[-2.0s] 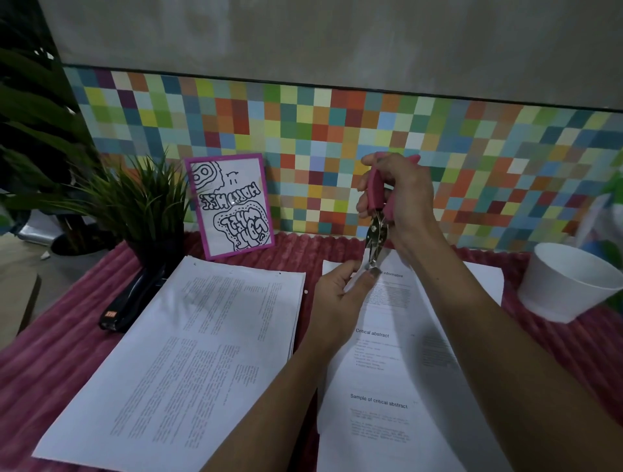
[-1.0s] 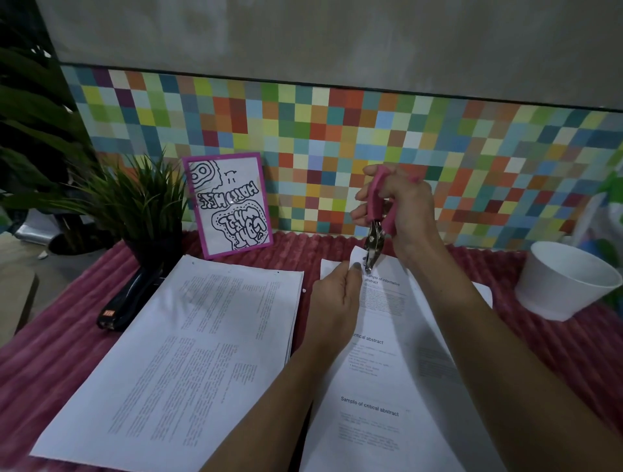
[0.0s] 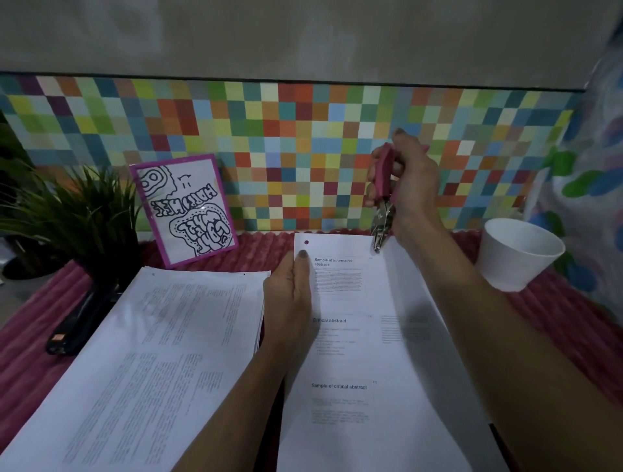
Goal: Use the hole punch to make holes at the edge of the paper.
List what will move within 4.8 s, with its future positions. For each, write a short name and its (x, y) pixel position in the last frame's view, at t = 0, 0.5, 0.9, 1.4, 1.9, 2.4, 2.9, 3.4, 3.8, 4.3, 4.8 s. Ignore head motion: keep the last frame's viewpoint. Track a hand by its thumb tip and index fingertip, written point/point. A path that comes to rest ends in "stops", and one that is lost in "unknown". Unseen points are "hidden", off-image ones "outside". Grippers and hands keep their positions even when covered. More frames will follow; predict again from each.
pink-handled hole punch: (384, 202) (381, 205) (382, 207) (381, 209) (379, 213) (394, 218) (382, 220) (387, 220) (380, 219) (395, 227) (398, 223)
paper sheet with abstract headings: (375, 346) (375, 344) (376, 347) (371, 346) (373, 350) (374, 359) (375, 360) (378, 359) (373, 353) (369, 365) (373, 375)
left hand: (303, 255)/(316, 271) (306, 254)/(319, 268) (332, 269)/(322, 255) (325, 268)/(321, 256) (331, 266)/(316, 273) (338, 276)/(335, 263) (364, 234)/(360, 216) (362, 250)/(358, 259) (340, 250)/(355, 256) (335, 266)/(348, 258) (355, 263)/(351, 280)
right hand: (394, 134)/(371, 158) (389, 139)/(378, 170) (386, 150)/(373, 168) (390, 177)/(374, 159) (377, 191)/(367, 164) (400, 183)/(387, 173) (387, 180)/(374, 174) (394, 178)/(381, 175) (387, 181)/(375, 174) (400, 196)/(393, 186) (398, 186)/(380, 177)

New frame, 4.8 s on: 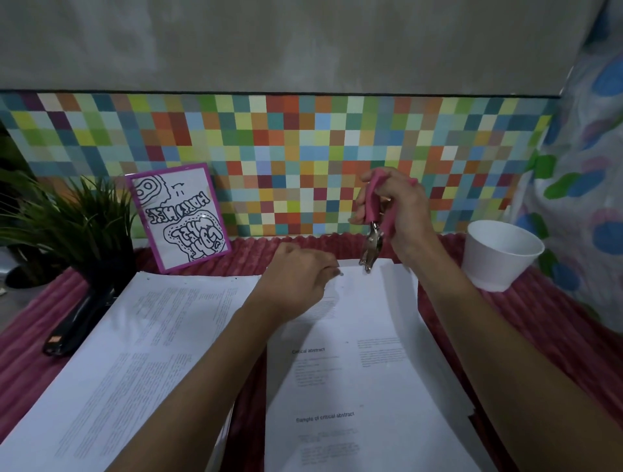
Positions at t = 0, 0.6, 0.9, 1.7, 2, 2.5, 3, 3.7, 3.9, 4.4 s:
pink-handled hole punch: (377, 226) (390, 219) (384, 223) (380, 225) (388, 227) (396, 229) (392, 230) (388, 236) (389, 236) (390, 245)
left hand: (338, 265)/(334, 281) (335, 268)/(334, 284) (338, 266)/(334, 280) (337, 267)/(332, 282) (334, 266)/(323, 282) (332, 270)/(334, 280) (328, 268)/(334, 275) (368, 264)/(361, 254) (388, 272)/(377, 271) (372, 277)/(374, 278)
right hand: (375, 190)/(359, 183) (390, 184)/(376, 176) (386, 188)/(369, 181) (379, 190)/(363, 184) (386, 189)/(370, 186) (389, 183)/(377, 187) (386, 185)/(373, 191) (382, 186)/(372, 201) (387, 186)/(375, 204) (389, 202)/(386, 215)

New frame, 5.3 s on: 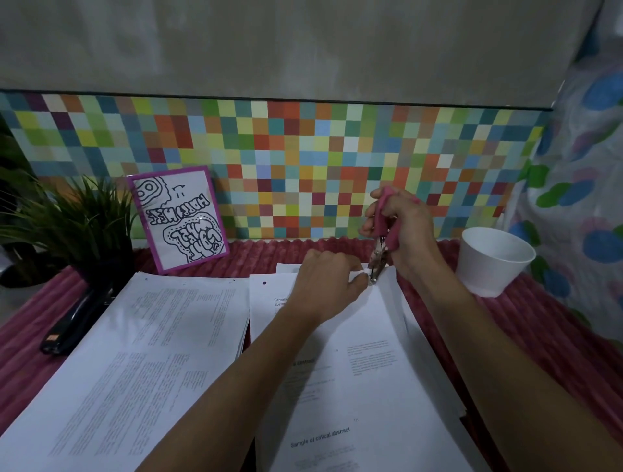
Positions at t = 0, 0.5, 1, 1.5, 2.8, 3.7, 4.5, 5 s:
pink-handled hole punch: (383, 240) (384, 244) (470, 353) (423, 303) (267, 371) (379, 316) (381, 319) (363, 270)
paper sheet with abstract headings: (346, 378) (347, 385) (353, 370) (302, 305) (163, 360) (148, 348) stops
left hand: (366, 265)/(359, 271) (367, 276)/(357, 284) (353, 264)/(348, 277) (241, 269)/(243, 268) (104, 347)/(90, 339) (291, 270)/(278, 280) (308, 265)/(299, 251) (299, 246)/(302, 238)
right hand: (382, 214)/(369, 200) (380, 211)/(372, 202) (407, 333)/(388, 339) (389, 270)/(366, 275) (208, 334)/(222, 336) (354, 274)/(347, 284) (354, 271)/(344, 273) (325, 237)/(318, 219)

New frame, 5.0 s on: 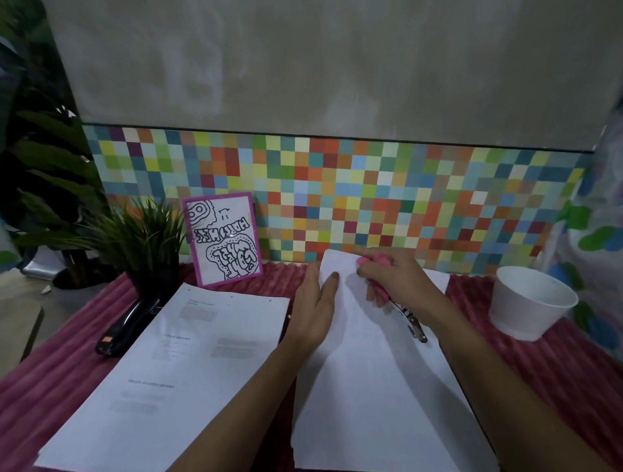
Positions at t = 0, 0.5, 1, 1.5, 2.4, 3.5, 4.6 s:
pink-handled hole punch: (394, 302) (390, 232) (357, 223) (347, 232) (347, 241) (360, 248) (382, 248)
blank white paper sheet: (382, 358) (384, 365) (377, 365) (371, 367) (366, 375) (367, 374) (379, 375)
left hand: (333, 273)/(336, 266) (337, 279)/(343, 265) (341, 284)/(348, 272) (337, 286)/(343, 271) (340, 293)/(347, 282) (325, 289)/(329, 317) (321, 290)/(333, 301)
right hand: (358, 267)/(352, 248) (406, 194)/(400, 180) (365, 181)/(353, 168) (363, 166)/(340, 186) (351, 181)/(341, 199) (366, 211)/(350, 202) (378, 202)/(366, 206)

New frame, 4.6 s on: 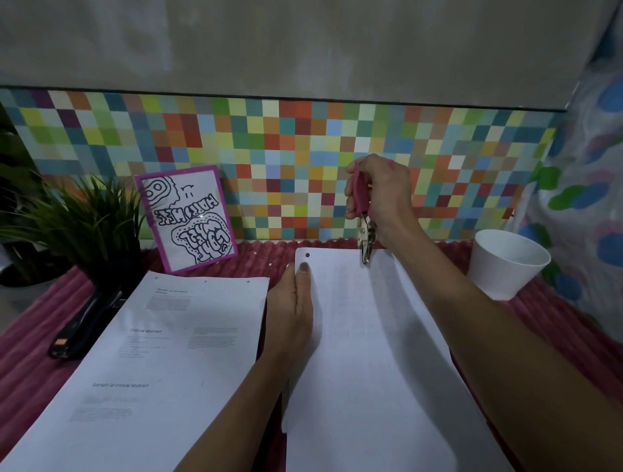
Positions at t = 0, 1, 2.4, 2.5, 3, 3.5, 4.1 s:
pink-handled hole punch: (364, 218) (362, 237) (410, 230) (411, 227) (407, 228) (410, 233) (405, 242)
blank white paper sheet: (370, 352) (368, 371) (371, 369) (371, 369) (369, 370) (371, 378) (372, 381)
left hand: (302, 268)/(315, 278) (354, 266)/(356, 255) (337, 272)/(335, 274) (337, 273)/(334, 275) (336, 271)/(334, 270) (397, 268)/(392, 270) (394, 275)/(389, 273)
right hand: (359, 168)/(346, 173) (360, 188)/(353, 204) (410, 186)/(391, 187) (414, 183)/(396, 184) (406, 180)/(391, 188) (411, 185)/(396, 195) (403, 193)/(390, 206)

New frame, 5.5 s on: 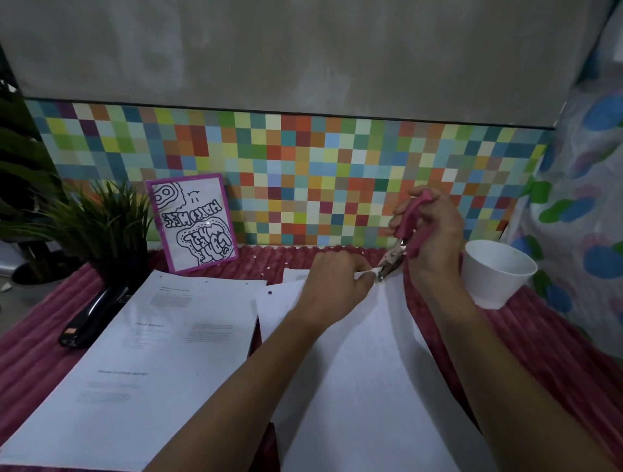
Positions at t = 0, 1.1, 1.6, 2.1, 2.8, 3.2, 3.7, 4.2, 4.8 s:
pink-handled hole punch: (405, 242) (408, 247) (462, 334) (390, 302) (285, 333) (279, 366) (335, 332) (412, 327) (421, 333)
blank white paper sheet: (360, 375) (343, 368) (365, 360) (255, 326) (136, 357) (156, 359) (168, 350) stops
paper sheet with text paragraphs: hidden hidden hidden (346, 337) (346, 337) (346, 337) (346, 337) (360, 335) (355, 323)
left hand: (373, 270)/(374, 270) (344, 267)/(341, 278) (351, 256)/(339, 252) (219, 315)/(226, 300) (107, 358)/(112, 323) (109, 363)/(97, 324) (178, 313)/(171, 298) (316, 275)/(307, 282) (313, 267)/(314, 261)
right hand: (416, 210)/(405, 195) (410, 216)/(396, 199) (409, 308)/(400, 312) (373, 265)/(352, 270) (250, 293)/(251, 303) (234, 322)/(240, 332) (307, 278)/(304, 290) (402, 284)/(384, 293) (401, 286)/(387, 297)

